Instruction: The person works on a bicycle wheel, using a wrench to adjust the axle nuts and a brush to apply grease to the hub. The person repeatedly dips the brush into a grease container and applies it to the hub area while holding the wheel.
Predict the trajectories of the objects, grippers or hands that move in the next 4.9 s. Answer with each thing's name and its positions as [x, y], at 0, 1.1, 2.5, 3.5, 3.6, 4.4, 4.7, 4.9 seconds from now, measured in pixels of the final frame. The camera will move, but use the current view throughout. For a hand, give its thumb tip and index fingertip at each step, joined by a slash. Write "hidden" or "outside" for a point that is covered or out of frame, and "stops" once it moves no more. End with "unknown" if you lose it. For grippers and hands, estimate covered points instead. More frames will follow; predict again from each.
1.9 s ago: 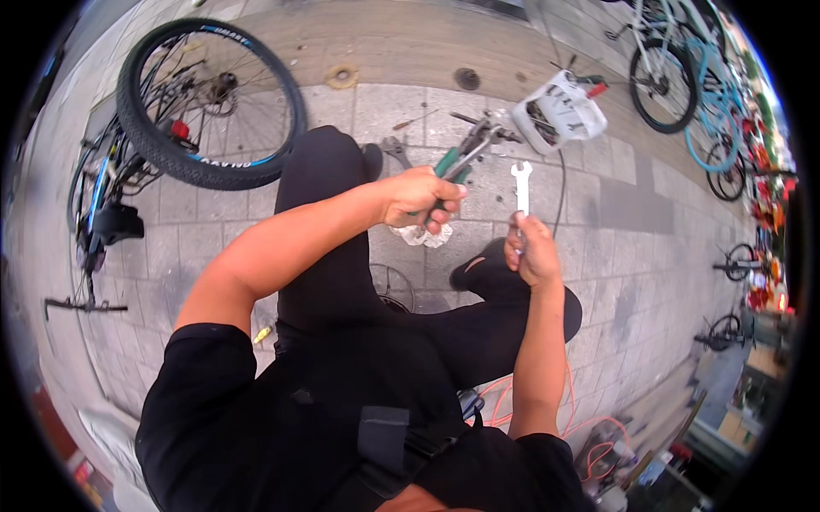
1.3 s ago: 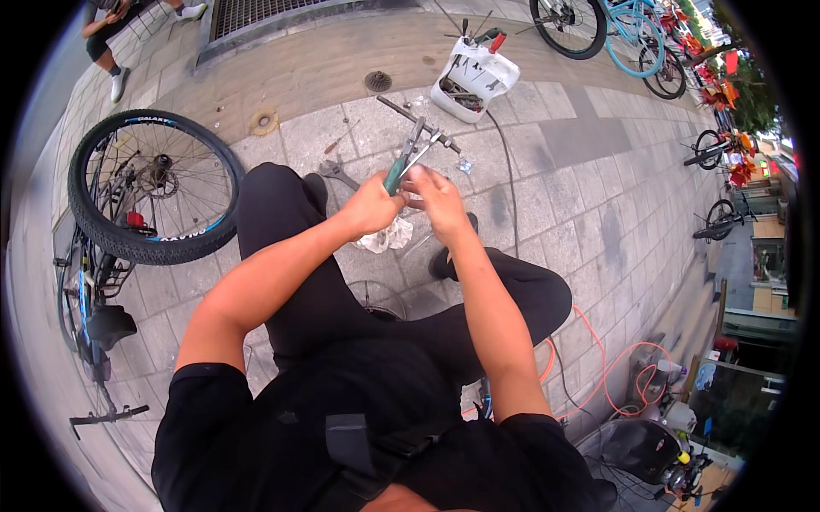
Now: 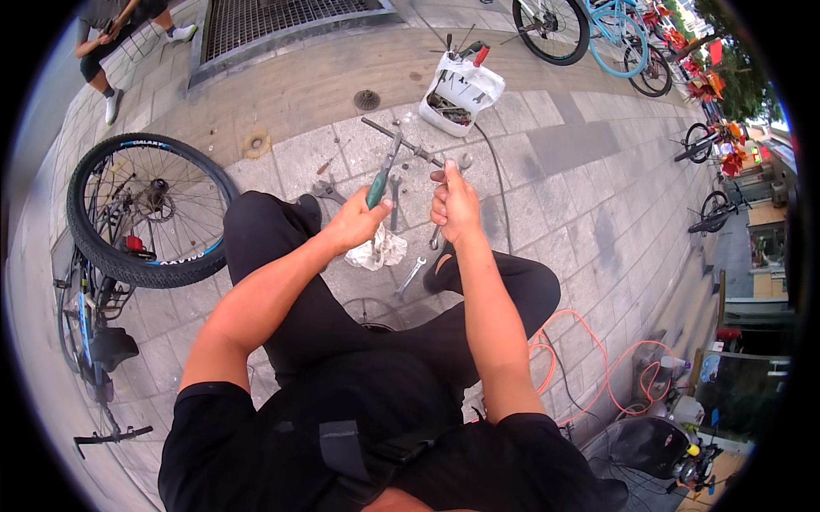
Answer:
green-handled pliers: [382, 177] [358, 263] [354, 277] stops
wheel axle with nuts: [404, 142] [436, 152] [320, 114] [353, 177] [357, 180] [352, 170] [350, 163] [350, 170]
silver combination wrench: [450, 198] [492, 181] [404, 217] [372, 183] [368, 181] [354, 166] stops
left hand: [391, 205]/[385, 205] [354, 275]/[341, 272] [326, 117]/[325, 122] [353, 177]/[355, 181] [354, 177]/[356, 182] [348, 167]/[355, 171] [337, 180]/[343, 186] [335, 173]/[333, 172]
right hand: [451, 164]/[434, 178] [470, 168]/[470, 178] [394, 224]/[392, 232] [378, 212]/[373, 220] [375, 209]/[370, 217] [365, 193]/[361, 202] [358, 188]/[354, 198] [359, 195]/[356, 206]

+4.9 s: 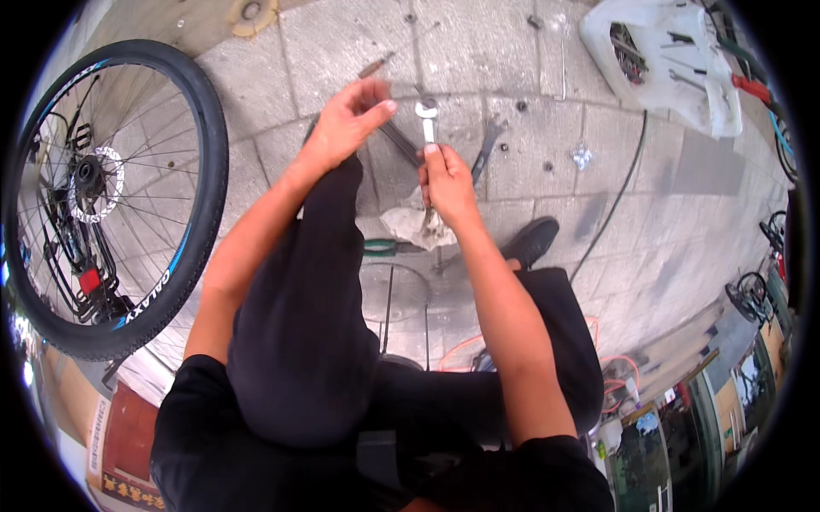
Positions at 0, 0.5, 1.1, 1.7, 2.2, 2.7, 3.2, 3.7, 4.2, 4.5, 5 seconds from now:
wheel axle with nuts: [425, 100] [416, 92] [405, 82] [402, 77] [401, 83] [402, 95] [423, 86] [416, 93] [430, 101] [439, 92] [437, 90]
silver combination wrench: [429, 141] [495, 189] [526, 214] stops
silver open-end wrench: [448, 262] [448, 262] [448, 262] [453, 253] [460, 182] [434, 114] [428, 114] [416, 118] [415, 130] [416, 120] [407, 116]
large dark adjustable wrench: [400, 141] [400, 141] [400, 141] [400, 141] [400, 141] [400, 141] [400, 141] [400, 141] [400, 141] [423, 179] [468, 164]
left hand: [393, 103]/[392, 90] [418, 93]/[415, 92] [402, 77]/[397, 80] [395, 68]/[390, 73] [395, 84]/[393, 80] [396, 104]/[395, 94] [410, 133]/[403, 132] [414, 147]/[411, 169] [412, 154]/[407, 172] [411, 140]/[400, 159] [407, 136]/[396, 153]
right hand: [430, 147]/[419, 161] [493, 183]/[483, 185] [458, 251]/[465, 258] [449, 251]/[456, 260] [460, 190]/[456, 189] [436, 124]/[438, 132] [424, 120]/[418, 139] [421, 126]/[411, 138] [407, 168]/[420, 154] [431, 209]/[438, 201] [475, 202]/[481, 201]

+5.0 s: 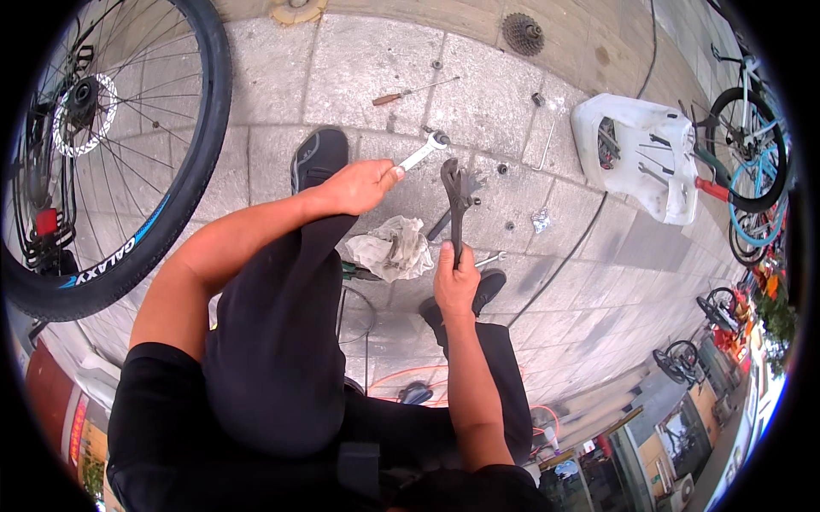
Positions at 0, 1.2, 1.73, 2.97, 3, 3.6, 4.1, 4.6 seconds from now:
wheel axle with nuts: [438, 137] [439, 139] [439, 144] [468, 147] [477, 149] [398, 115] [196, 80] [178, 98]
silver open-end wrench: [416, 156] [418, 160] [418, 164] [417, 185] [420, 188] [302, 313] stops
large dark adjustable wrench: [456, 211] [536, 280] [500, 234] [427, 212] [427, 212] [427, 212] hidden hidden
black Galaxy bicycle wheel: [100, 134] [100, 134] [100, 134] [100, 134] [100, 134] [110, 108] [112, 102] [110, 124]
left hand: [402, 171]/[385, 184] [403, 175]/[385, 185] [402, 178]/[385, 188] [404, 195]/[393, 192] [403, 197]/[393, 193] unknown
right hand: [446, 245]/[450, 245] [482, 268]/[473, 267] [463, 253]/[460, 251] [488, 155]/[496, 164] [496, 155]/[503, 166] [480, 180]/[455, 181] [272, 62]/[281, 83] [229, 89]/[235, 107]

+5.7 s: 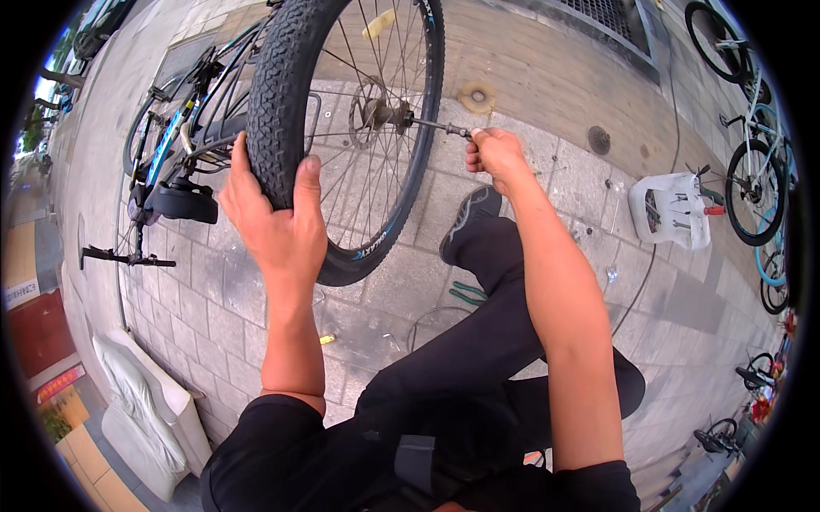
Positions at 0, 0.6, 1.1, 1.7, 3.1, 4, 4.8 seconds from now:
wheel axle with nuts: [439, 125] [436, 127] [427, 127] [422, 127] [419, 126] [518, 123] [555, 291]
black Galaxy bicycle wheel: [352, 122] [349, 122] [351, 121] [347, 119] hidden [336, 109] [331, 133]
left hand: [314, 162]/[245, 138] [322, 174]/[250, 148] [332, 184]/[259, 157] [326, 183]/[253, 162] unknown
right hand: [475, 131]/[469, 143] [458, 126]/[453, 140] [441, 125]/[438, 141] [436, 125]/[432, 136] [432, 124]/[429, 136] [530, 121]/[524, 137] [558, 295]/[550, 301]

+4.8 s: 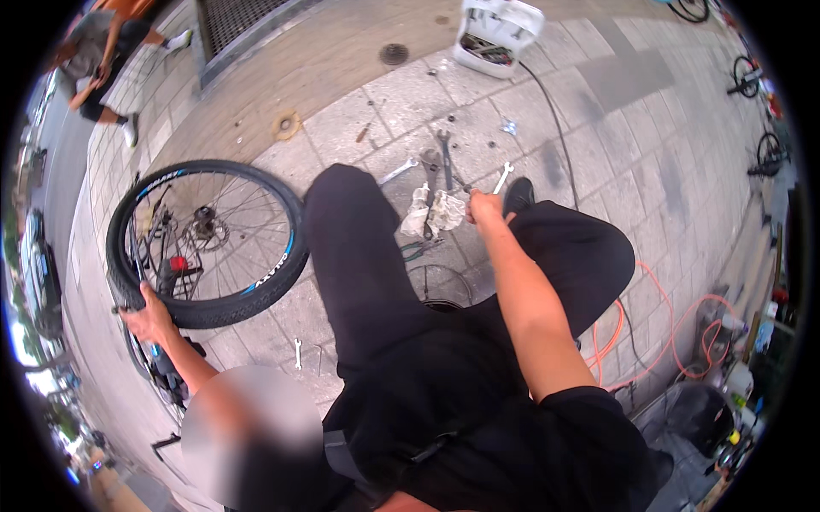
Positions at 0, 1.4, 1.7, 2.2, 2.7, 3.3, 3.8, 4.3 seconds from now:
wheel axle with nuts: [466, 188] [506, 141] [631, 181] hidden hidden hidden hidden hidden
black Galaxy bicycle wheel: [208, 242] [319, 100] [319, 100] hidden hidden hidden hidden hidden
left hand: [141, 282]/[121, 308] [460, 148]/[460, 129] [400, 24]/[387, 42] [540, 71]/[514, 71] [742, 87]/[734, 79] [725, 161]/[717, 150] [777, 177]/[774, 174] [776, 204]/[775, 200]
right hand: [473, 189]/[471, 199] [508, 144]/[511, 141] [642, 190]/[626, 194] [712, 270]/[698, 281] [689, 301]/[687, 303] [750, 294]/[750, 293] [750, 278]/[748, 279] [763, 306]/[761, 303]

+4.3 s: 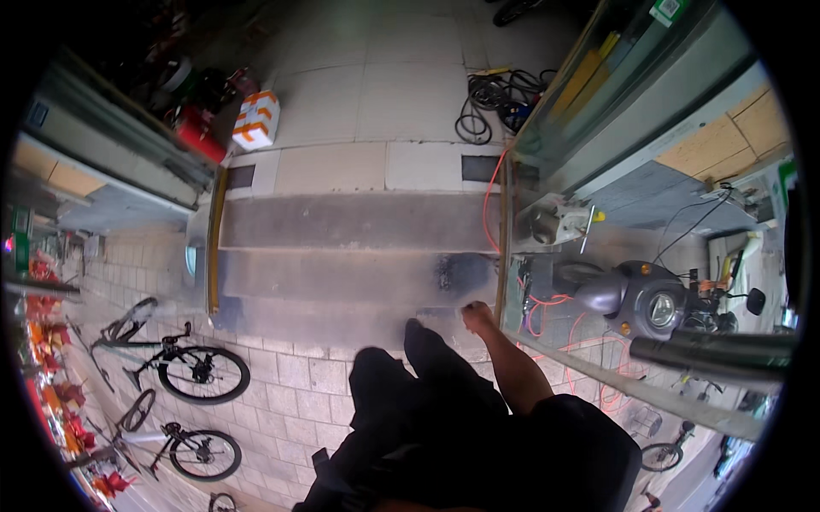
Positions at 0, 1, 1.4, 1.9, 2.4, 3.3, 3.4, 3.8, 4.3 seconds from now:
round grease container: hidden hidden hidden hidden hidden hidden hidden [659, 117] [648, 88]
left hand: [341, 427]/[342, 432] [274, 119]/[264, 124] [304, 94]/[298, 103] outside outside [661, 91]/[653, 94] [663, 100]/[654, 103] [661, 114]/[654, 116] [651, 83]/[648, 78]
right hand: [463, 310]/[462, 315] [474, 228]/[475, 237] [499, 125]/[496, 131] [517, 71]/[510, 75] [560, 66]/[559, 70] [685, 65]/[692, 70] [682, 65]/[689, 72] [677, 63]/[681, 66] [675, 63]/[677, 68]

